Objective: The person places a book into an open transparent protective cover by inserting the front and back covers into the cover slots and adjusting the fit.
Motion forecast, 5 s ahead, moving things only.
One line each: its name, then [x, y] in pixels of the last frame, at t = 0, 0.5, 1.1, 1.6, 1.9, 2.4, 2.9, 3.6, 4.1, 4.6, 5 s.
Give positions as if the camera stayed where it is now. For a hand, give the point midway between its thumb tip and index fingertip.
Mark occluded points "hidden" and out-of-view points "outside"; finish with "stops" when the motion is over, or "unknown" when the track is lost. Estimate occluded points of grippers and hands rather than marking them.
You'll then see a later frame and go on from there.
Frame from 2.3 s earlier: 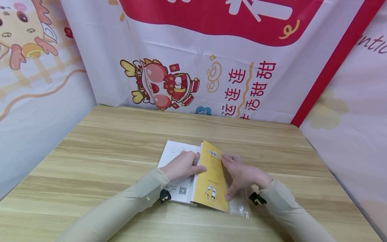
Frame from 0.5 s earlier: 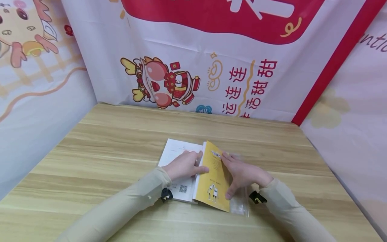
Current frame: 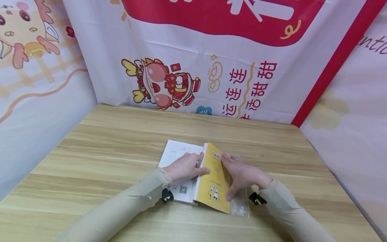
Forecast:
left hand: [206, 165] [200, 163] [198, 169] [198, 171] stops

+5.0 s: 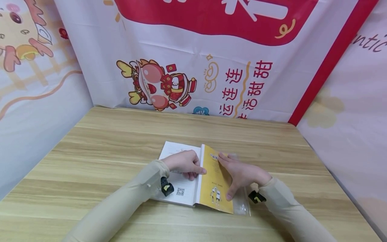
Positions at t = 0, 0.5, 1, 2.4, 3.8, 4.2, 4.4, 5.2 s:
left hand: [198, 173] [199, 173] [197, 178] [197, 186] [199, 177] stops

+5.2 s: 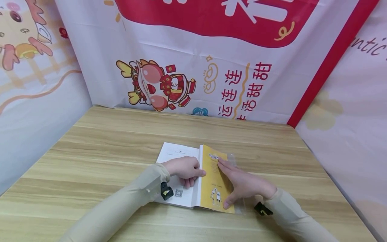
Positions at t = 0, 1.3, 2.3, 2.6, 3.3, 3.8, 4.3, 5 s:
transparent plastic book cover: [232, 185] [231, 184] [230, 184] [230, 184] [230, 184] [229, 184] [226, 185] [224, 185]
left hand: [198, 177] [199, 178] [200, 178] [200, 179] [200, 179] [197, 174] [198, 168] [197, 169]

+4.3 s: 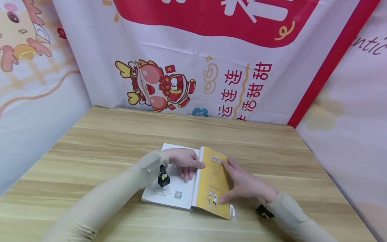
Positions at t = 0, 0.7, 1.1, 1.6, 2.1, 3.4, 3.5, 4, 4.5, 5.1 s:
transparent plastic book cover: [226, 187] [223, 186] [223, 186] [222, 184] [222, 183] [220, 181] stops
right hand: [218, 178] [215, 177] [215, 177] [215, 177] [213, 176] [230, 168] [230, 168] [230, 169] [228, 167] [227, 165]

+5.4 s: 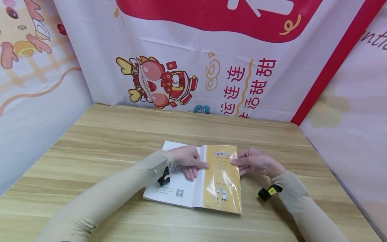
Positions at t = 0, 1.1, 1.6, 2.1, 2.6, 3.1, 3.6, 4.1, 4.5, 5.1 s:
transparent plastic book cover: [224, 178] [223, 177] [223, 176] [222, 176] [223, 175] [225, 173] [224, 172] [219, 168] [213, 168] [205, 168]
left hand: [200, 169] [198, 171] [198, 170] [197, 170] [193, 163] [194, 156] [201, 152] [201, 154] [204, 153] [208, 155]
right hand: [228, 163] [227, 162] [226, 161] [226, 161] [225, 158] [227, 155] [226, 153] [221, 149] [216, 148] [211, 147]

